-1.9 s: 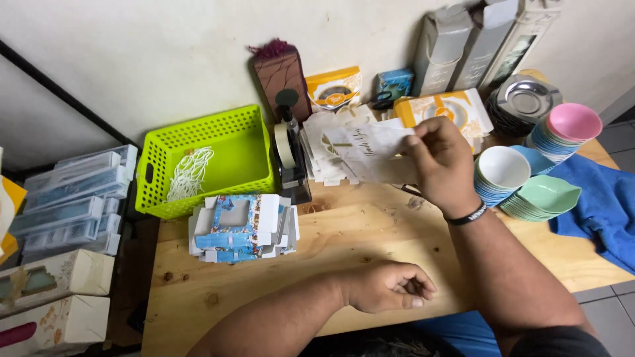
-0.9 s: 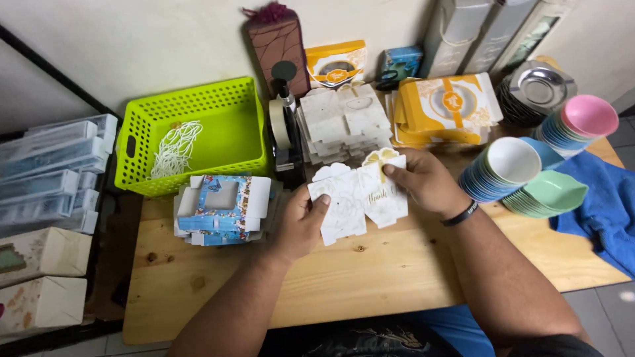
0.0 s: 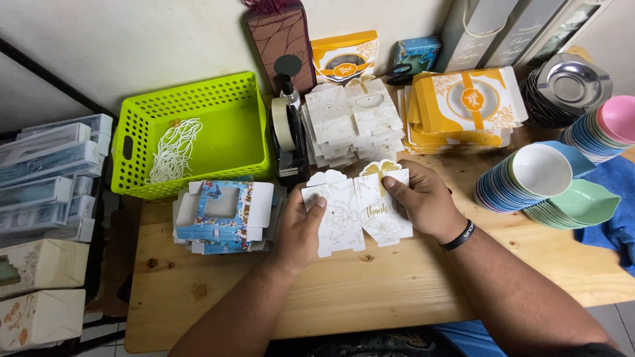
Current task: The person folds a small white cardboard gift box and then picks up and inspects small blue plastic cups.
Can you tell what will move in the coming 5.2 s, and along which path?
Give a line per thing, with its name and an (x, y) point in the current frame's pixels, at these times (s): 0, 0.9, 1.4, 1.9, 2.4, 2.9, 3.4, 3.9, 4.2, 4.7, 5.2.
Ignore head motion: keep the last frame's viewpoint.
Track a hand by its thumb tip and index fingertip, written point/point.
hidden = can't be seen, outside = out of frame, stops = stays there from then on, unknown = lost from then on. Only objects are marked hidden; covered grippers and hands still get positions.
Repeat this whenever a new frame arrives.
small white cardboard gift box: (357, 209) (356, 206) (356, 204) (360, 199) (355, 189) (352, 188) (351, 190) (348, 203) (345, 206) (360, 199) (375, 185)
left hand: (319, 199)/(321, 190) (327, 196)/(327, 194) (328, 202)/(328, 192) (327, 204)/(329, 186) (320, 196)/(329, 188) (320, 193)/(327, 193) (322, 195)/(331, 193) (361, 223)/(336, 179) (344, 215)/(321, 171) (343, 215)/(316, 165) (329, 217)/(311, 167)
right hand: (383, 180)/(384, 190) (390, 180)/(389, 188) (387, 180)/(386, 189) (394, 168)/(391, 176) (395, 167)/(393, 177) (388, 172)/(383, 166) (384, 175)/(379, 162) (369, 207)/(360, 157) (376, 219)/(362, 149) (369, 200)/(375, 137) (392, 171)/(386, 139)

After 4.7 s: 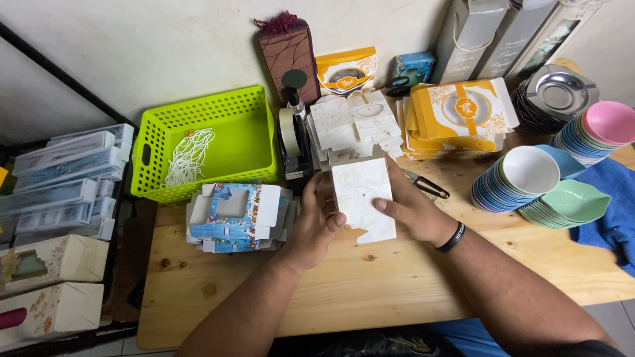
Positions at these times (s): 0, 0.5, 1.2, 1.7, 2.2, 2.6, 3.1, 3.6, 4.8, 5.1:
small white cardboard gift box: (361, 198) (375, 186) (362, 199) (367, 204) (367, 206) (367, 200) (368, 203) (369, 209) (360, 201) (366, 206)
left hand: (345, 213)/(320, 169) (333, 217)/(315, 170) (355, 235)/(329, 180) (362, 243)/(335, 185) (364, 246)/(335, 188) (362, 240)/(330, 186) (362, 242)/(329, 182) (364, 248)/(349, 193) (357, 234)/(337, 189) (363, 243)/(347, 199)
right hand: (369, 198)/(374, 141) (390, 171)/(385, 144) (409, 170)/(381, 160) (391, 227)/(385, 161) (410, 205)/(393, 160) (413, 180)/(407, 156) (405, 196)/(395, 195) (402, 192)/(382, 176) (393, 225)/(386, 222) (391, 212)/(380, 199)

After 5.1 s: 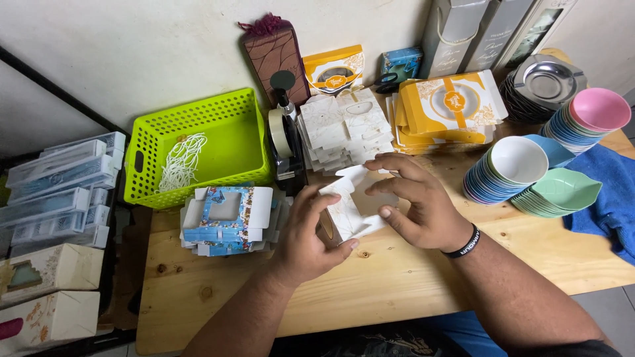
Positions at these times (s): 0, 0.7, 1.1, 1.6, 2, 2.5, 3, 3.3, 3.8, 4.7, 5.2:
small white cardboard gift box: (355, 203) (357, 203) (350, 197) (350, 201) (349, 206) (348, 208) (350, 209) (351, 210) (360, 213) (356, 213) (355, 219)
left hand: (354, 240)/(337, 197) (354, 241)/(333, 204) (351, 233)/(327, 198) (349, 235)/(333, 204) (348, 235)/(336, 206) (348, 239)/(338, 209) (351, 243)/(338, 208) (352, 244)/(340, 209) (357, 248)/(340, 209) (352, 247)/(330, 208) (356, 250)/(336, 210)
right hand: (379, 208)/(369, 195) (392, 179)/(383, 170) (366, 214)/(369, 207) (360, 208)/(377, 202) (362, 205)/(369, 202) (361, 202)/(360, 200) (365, 202)/(363, 202) (359, 208)/(356, 200) (375, 200)/(367, 176) (386, 191)/(374, 164) (369, 206)/(357, 203)

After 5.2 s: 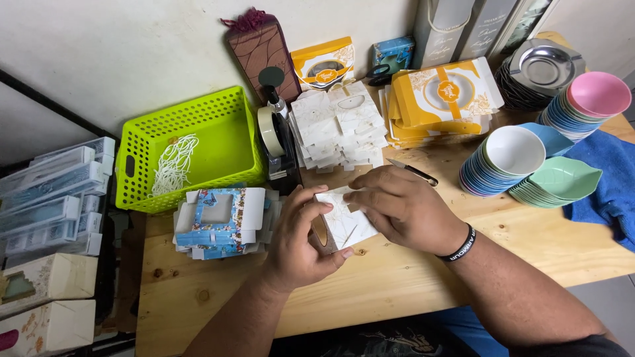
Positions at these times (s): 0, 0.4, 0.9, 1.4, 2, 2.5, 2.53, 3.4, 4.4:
small white cardboard gift box: (347, 217) (351, 220) (348, 218) (347, 220) (320, 196) (339, 202) (339, 203) (350, 200) (354, 201)
left hand: (349, 249)/(328, 209) (353, 250)/(333, 210) (352, 250)/(332, 210) (352, 251)/(333, 211) (300, 212)/(283, 192) (331, 210)/(328, 171) (330, 211)/(329, 170) (330, 227)/(315, 183) (340, 229)/(318, 179)
right hand: (361, 204)/(349, 201) (362, 203)/(356, 207) (362, 208)/(360, 213) (358, 218)/(355, 211) (369, 228)/(364, 239) (363, 223)/(346, 215) (364, 229)/(346, 219) (351, 236)/(338, 211) (350, 240)/(333, 209)

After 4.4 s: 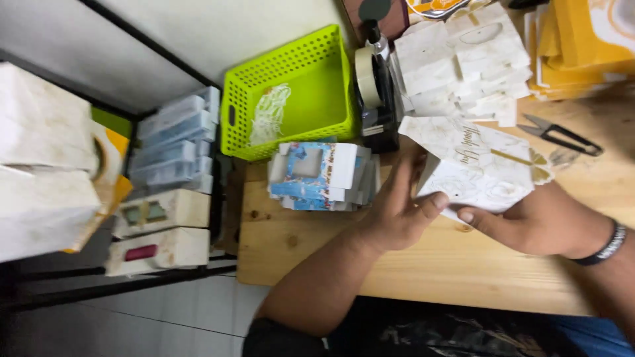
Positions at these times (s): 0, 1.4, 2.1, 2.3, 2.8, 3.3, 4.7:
small white cardboard gift box: (474, 167) (472, 168) (447, 166) (453, 176) (458, 186) (458, 188) (447, 185)
left hand: (450, 199)/(427, 135) (448, 189)/(445, 128) (457, 203)/(443, 156) (462, 212)/(456, 169) (460, 221)/(450, 181) (462, 221)/(449, 182) (441, 205)/(418, 169)
right hand: (462, 213)/(445, 174) (461, 209)/(444, 172) (518, 186)/(506, 120) (480, 208)/(454, 164) (473, 196)/(470, 185) (480, 195)/(473, 174) (472, 213)/(444, 162)

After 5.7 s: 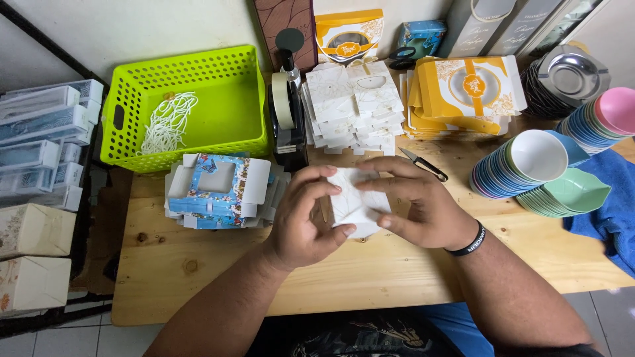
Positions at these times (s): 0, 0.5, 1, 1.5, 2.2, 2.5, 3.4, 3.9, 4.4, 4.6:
small white cardboard gift box: (357, 201) (351, 201) (375, 193) (352, 177) (360, 167) stops
black thread snips: (425, 165) (425, 165) (425, 165) (425, 165) (425, 165) (425, 165) (425, 165) (420, 188) (436, 197) (458, 216)
left hand: (353, 225)/(336, 193) (337, 207)/(327, 182) (331, 216)/(341, 161) (364, 222)/(316, 163) (346, 211)/(323, 162) (343, 206)/(323, 176) (343, 225)/(335, 209) (335, 228)/(334, 215) stops
right hand: (375, 221)/(357, 188) (366, 222)/(359, 181) (382, 151)/(369, 161) (410, 149)/(376, 150) (380, 200)/(386, 131) (395, 196)/(398, 159) (410, 214)/(418, 182) (429, 209)/(423, 185) (445, 214)/(439, 201) (459, 230)/(450, 210)

